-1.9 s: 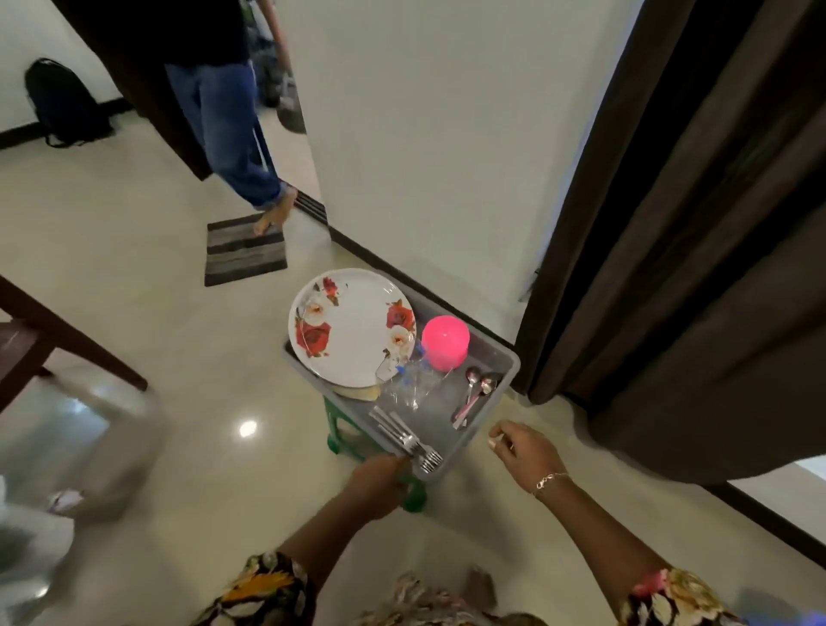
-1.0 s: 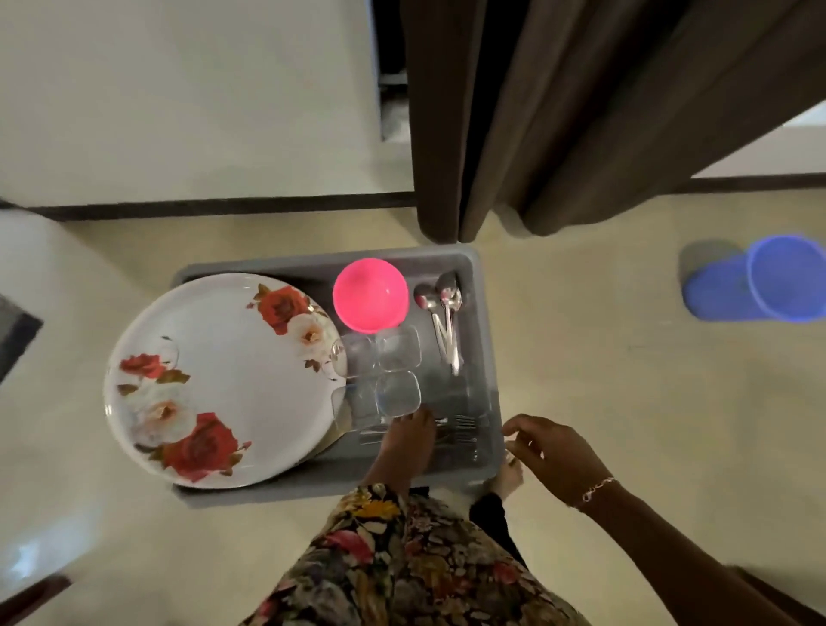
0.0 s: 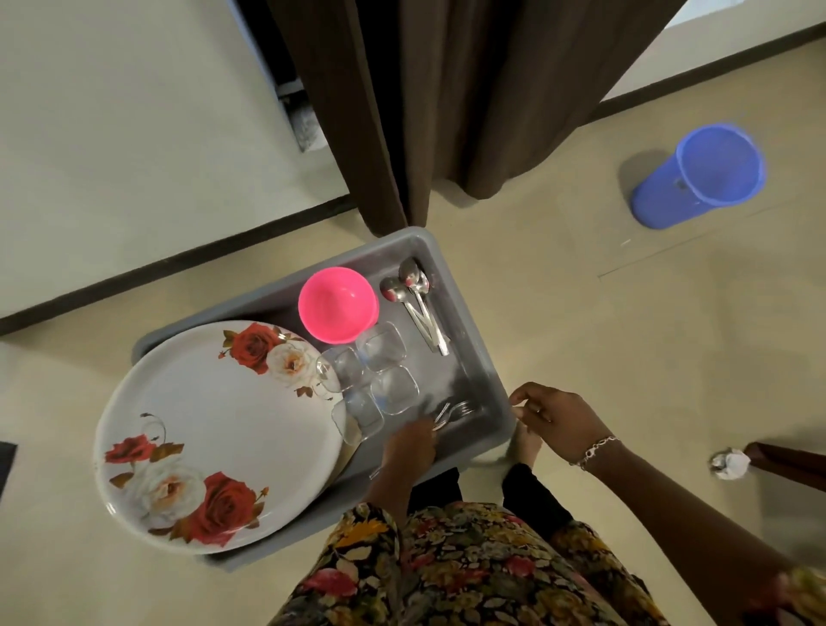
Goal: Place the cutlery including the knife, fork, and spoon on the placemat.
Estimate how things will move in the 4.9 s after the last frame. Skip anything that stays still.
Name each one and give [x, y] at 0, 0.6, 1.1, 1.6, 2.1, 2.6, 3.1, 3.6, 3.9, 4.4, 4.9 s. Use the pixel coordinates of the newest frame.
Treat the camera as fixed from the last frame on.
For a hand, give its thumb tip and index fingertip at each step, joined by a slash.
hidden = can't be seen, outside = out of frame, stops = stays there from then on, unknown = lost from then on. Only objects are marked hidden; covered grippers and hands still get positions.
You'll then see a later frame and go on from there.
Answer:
silver fork: [436, 423] [487, 506] outside outside outside outside outside outside outside outside outside
left hand: [427, 432]/[430, 412] [511, 489]/[536, 509] outside outside outside outside outside outside outside outside outside
right hand: [514, 408]/[510, 406] [557, 441]/[528, 426] outside outside outside outside outside outside outside outside outside

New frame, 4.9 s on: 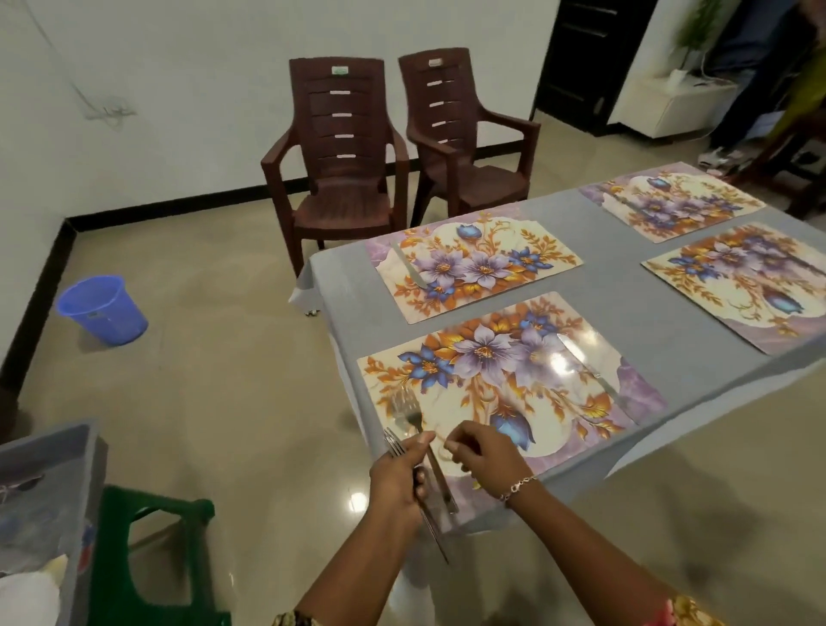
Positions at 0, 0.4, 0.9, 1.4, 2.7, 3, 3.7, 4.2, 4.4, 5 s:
silver fork: [425, 445] [603, 380] [774, 361] [764, 304] hidden [732, 303] [732, 303] [713, 310] [716, 308] [723, 311]
silver fork: [416, 493] [594, 448] [713, 406] [720, 327] [733, 305] [810, 290] [770, 329] [755, 349] [752, 342] outside
left hand: [432, 443]/[434, 441] [598, 398]/[616, 395] [719, 366]/[712, 366] [706, 308]/[725, 300] [720, 290]/[730, 281] [800, 272]/[808, 265] [752, 308]/[746, 305] [727, 332]/[734, 323] [730, 323]/[729, 318] outside
right hand: [447, 442]/[448, 449] [598, 408]/[598, 416] [755, 375]/[773, 378] [761, 320]/[771, 315] [752, 313]/[772, 309] outside [800, 298]/[780, 297] [779, 342]/[740, 346] [779, 334]/[738, 334] outside

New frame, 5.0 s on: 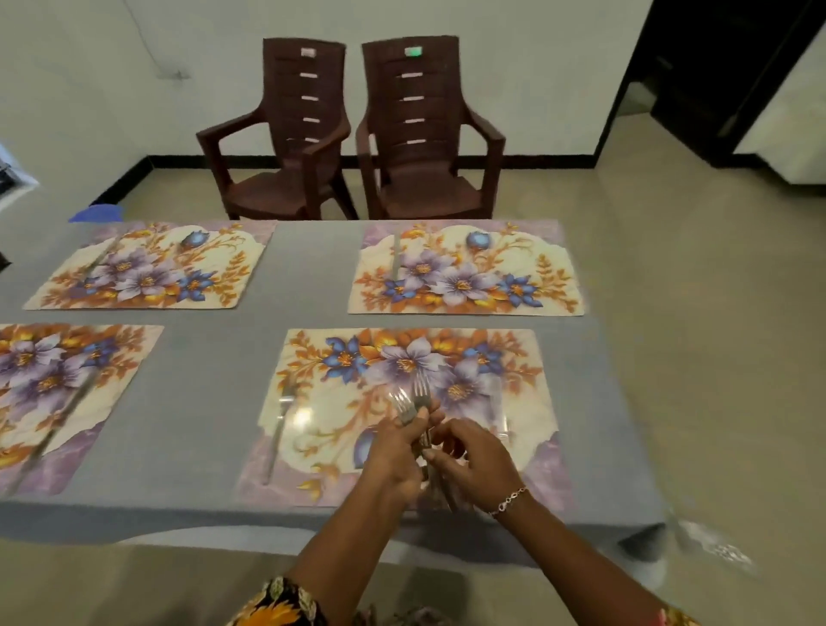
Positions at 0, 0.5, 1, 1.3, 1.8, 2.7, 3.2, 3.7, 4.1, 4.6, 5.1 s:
silver fork: [431, 432] [728, 403] [741, 307] [695, 250] [599, 179] [484, 198] [544, 225] [546, 232] [549, 224] [543, 229] [544, 235]
silver fork: [416, 441] [737, 446] [728, 318] [696, 256] [605, 176] [533, 190] [601, 193] [594, 195] [585, 188] [532, 182] [509, 178]
left hand: [427, 416]/[441, 407] [706, 399]/[717, 400] [666, 294]/[707, 297] [649, 252]/[665, 244] [570, 190]/[576, 180] [506, 232]/[503, 223] [599, 241]/[604, 229] [593, 241]/[596, 233] [579, 232]/[583, 226] [530, 241]/[533, 260] [530, 249]/[543, 265]
right hand: [422, 450]/[429, 442] [739, 421]/[759, 431] [754, 323]/[757, 324] [701, 262]/[708, 257] [608, 184]/[610, 185] [483, 206]/[491, 200] [533, 237]/[540, 228] [534, 248]/[542, 234] [541, 241]/[542, 231] [518, 222]/[522, 212] [494, 215]/[502, 212]

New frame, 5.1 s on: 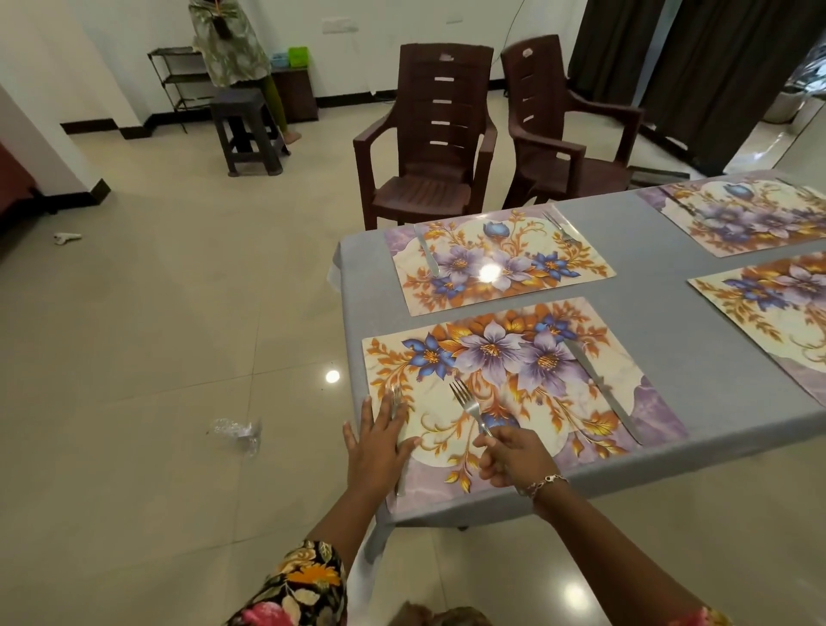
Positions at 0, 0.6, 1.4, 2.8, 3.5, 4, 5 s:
silver fork: [481, 426] [678, 436] [813, 321] [800, 324] [825, 329] hidden hidden
left hand: [416, 433]/[399, 393] [558, 378]/[527, 384] [767, 331]/[736, 300] [767, 362]/[734, 313] outside outside outside
right hand: [484, 437]/[474, 447] [656, 447]/[650, 454] [805, 351]/[790, 348] [783, 343]/[773, 337] outside outside outside

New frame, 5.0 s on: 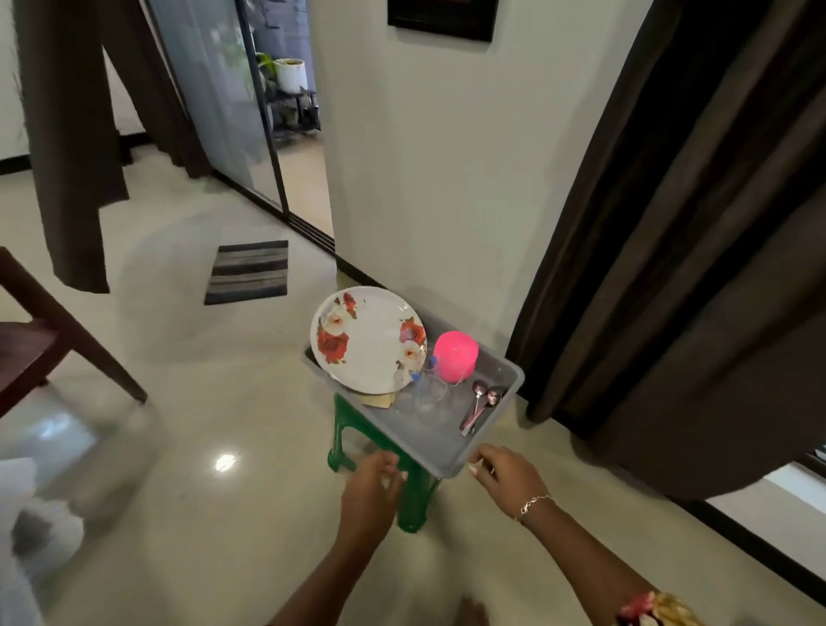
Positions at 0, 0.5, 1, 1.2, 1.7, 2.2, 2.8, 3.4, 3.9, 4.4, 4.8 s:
bunch of silver spoons: [479, 407] [479, 407] [479, 407] [485, 401] [478, 402] [480, 404] [505, 367] [443, 339] [246, 412] outside outside
left hand: [399, 472]/[399, 464] [481, 414]/[474, 408] [489, 401]/[470, 404] [481, 403]/[467, 402] [475, 400]/[470, 402] [482, 405]/[472, 408] [501, 377]/[508, 378] [440, 353]/[458, 355] [239, 409]/[267, 437] outside outside
right hand: [472, 462]/[472, 462] [522, 389]/[517, 390] [517, 385]/[511, 386] [519, 389]/[514, 389] [528, 393]/[523, 394] [529, 407]/[525, 409] [533, 378]/[530, 376] [445, 342]/[445, 342] [240, 408]/[228, 422] outside outside

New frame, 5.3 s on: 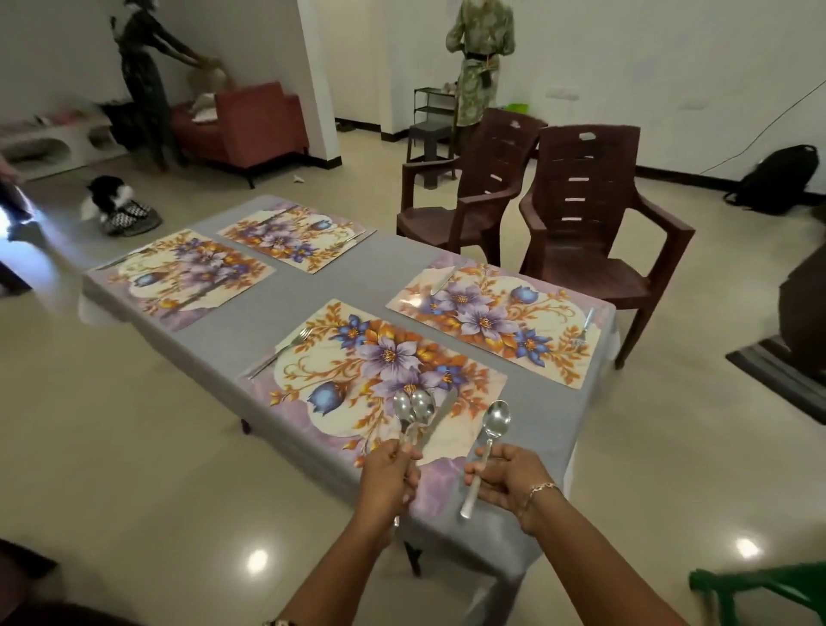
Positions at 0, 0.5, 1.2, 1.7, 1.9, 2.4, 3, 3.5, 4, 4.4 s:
silver spoon: [485, 456] [419, 430] [419, 430] [420, 429] [421, 430] [389, 405] hidden hidden hidden hidden
silver spoon: hidden hidden hidden hidden hidden [314, 363] [170, 354] [159, 307] [188, 299] [196, 301]
bunch of silver spoons: [405, 445] [346, 392] [348, 385] [348, 386] [345, 386] [287, 373] [132, 391] [54, 332] [94, 289] [120, 280]
left hand: [409, 443]/[420, 458] [343, 392]/[353, 396] [343, 385]/[353, 390] [342, 388]/[354, 388] [344, 389]/[354, 390] [297, 371]/[304, 374] [139, 374]/[144, 379] [62, 327]/[66, 327] [100, 283]/[107, 284] [126, 276]/[130, 277]
right hand: [478, 473]/[474, 458] [430, 458]/[431, 444] [438, 455]/[436, 447] [440, 452]/[440, 444] [448, 439]/[446, 440] [316, 369]/[306, 359] [169, 353]/[166, 355] [157, 314]/[153, 309] [189, 306]/[181, 299] [195, 306]/[191, 304]

